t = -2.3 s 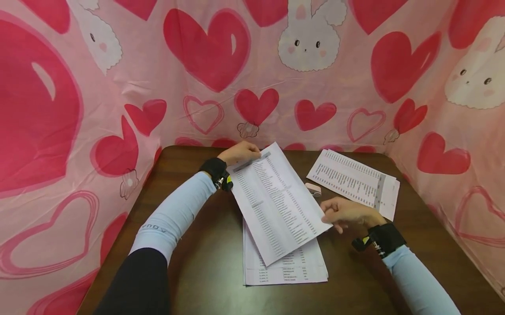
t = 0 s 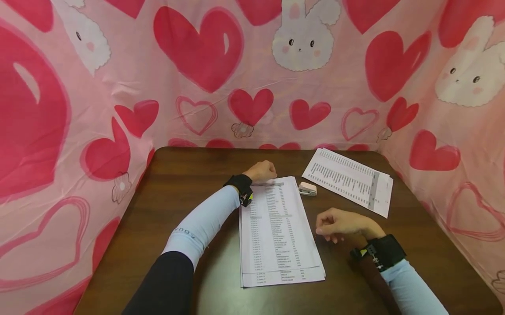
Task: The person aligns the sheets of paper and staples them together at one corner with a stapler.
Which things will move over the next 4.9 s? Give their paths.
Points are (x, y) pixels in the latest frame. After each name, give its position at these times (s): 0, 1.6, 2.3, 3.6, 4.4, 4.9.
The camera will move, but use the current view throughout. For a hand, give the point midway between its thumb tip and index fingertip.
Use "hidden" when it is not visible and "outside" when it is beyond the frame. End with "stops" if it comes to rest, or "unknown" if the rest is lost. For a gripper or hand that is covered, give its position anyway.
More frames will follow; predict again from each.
left hand: (273, 176) (300, 167) (303, 171) (304, 175) (317, 171) (312, 175)
right hand: (319, 236) (361, 171) (380, 189) (384, 203) (381, 198) unknown

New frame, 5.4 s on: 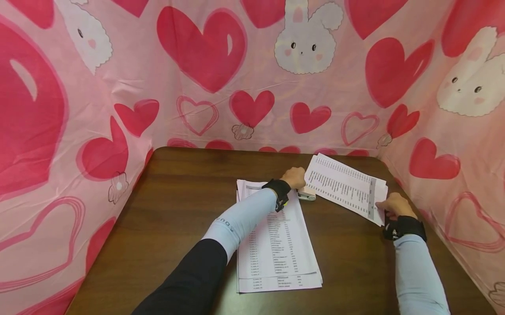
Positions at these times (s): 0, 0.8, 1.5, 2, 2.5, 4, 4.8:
printed paper sheet: (345, 186) (345, 186) (348, 183) (347, 183) (335, 183) (307, 182) (294, 190)
left hand: (300, 183) (302, 179) (313, 179) (316, 188) (304, 196) (307, 222) (315, 237)
right hand: (382, 207) (380, 203) (384, 194) (376, 178) (365, 170) (332, 160) (307, 157)

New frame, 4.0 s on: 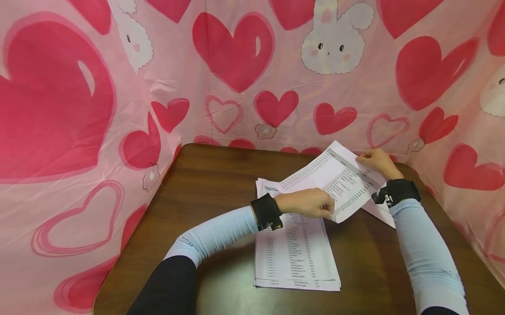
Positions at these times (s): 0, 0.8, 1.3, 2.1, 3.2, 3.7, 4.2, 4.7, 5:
printed paper sheet: (330, 181) (316, 188) (309, 192) (298, 212) (295, 227) (295, 228) stops
left hand: (329, 221) (337, 236) (342, 241) (344, 258) (337, 276) (333, 282) (338, 285) (341, 268) (344, 252)
right hand: (356, 161) (330, 157) (314, 159) (292, 170) (286, 184) (285, 186) (285, 182) (280, 186) (286, 184)

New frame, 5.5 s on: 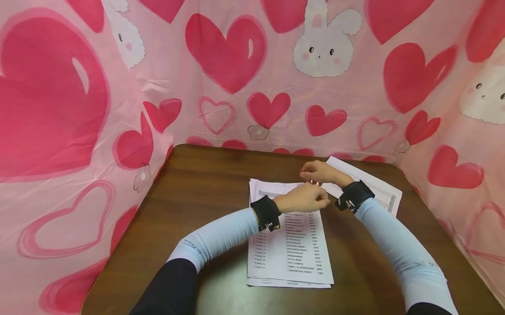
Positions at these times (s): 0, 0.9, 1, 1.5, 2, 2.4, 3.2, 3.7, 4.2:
printed paper sheet: (365, 182) (365, 182) (365, 182) (365, 182) (365, 182) (357, 188) stops
left hand: (324, 208) (311, 176) (310, 175) (301, 175) (303, 177) (305, 180) (313, 183) (308, 185) (307, 183)
right hand: (299, 176) (331, 175) (337, 174) (351, 181) (378, 195) (387, 203) (384, 208) stops

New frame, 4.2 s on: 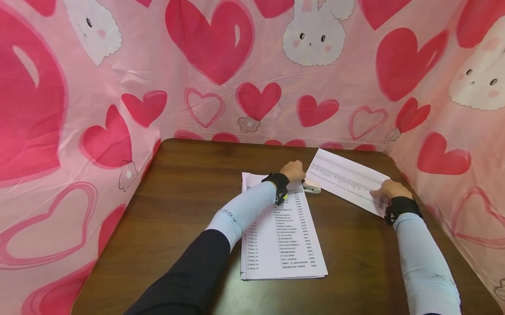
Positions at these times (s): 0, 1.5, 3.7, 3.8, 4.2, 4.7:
printed paper sheet: (347, 179) (347, 178) (350, 167) (349, 165) (341, 159) (322, 157)
left hand: (299, 176) (302, 176) (319, 172) (321, 172) (326, 175) (324, 182)

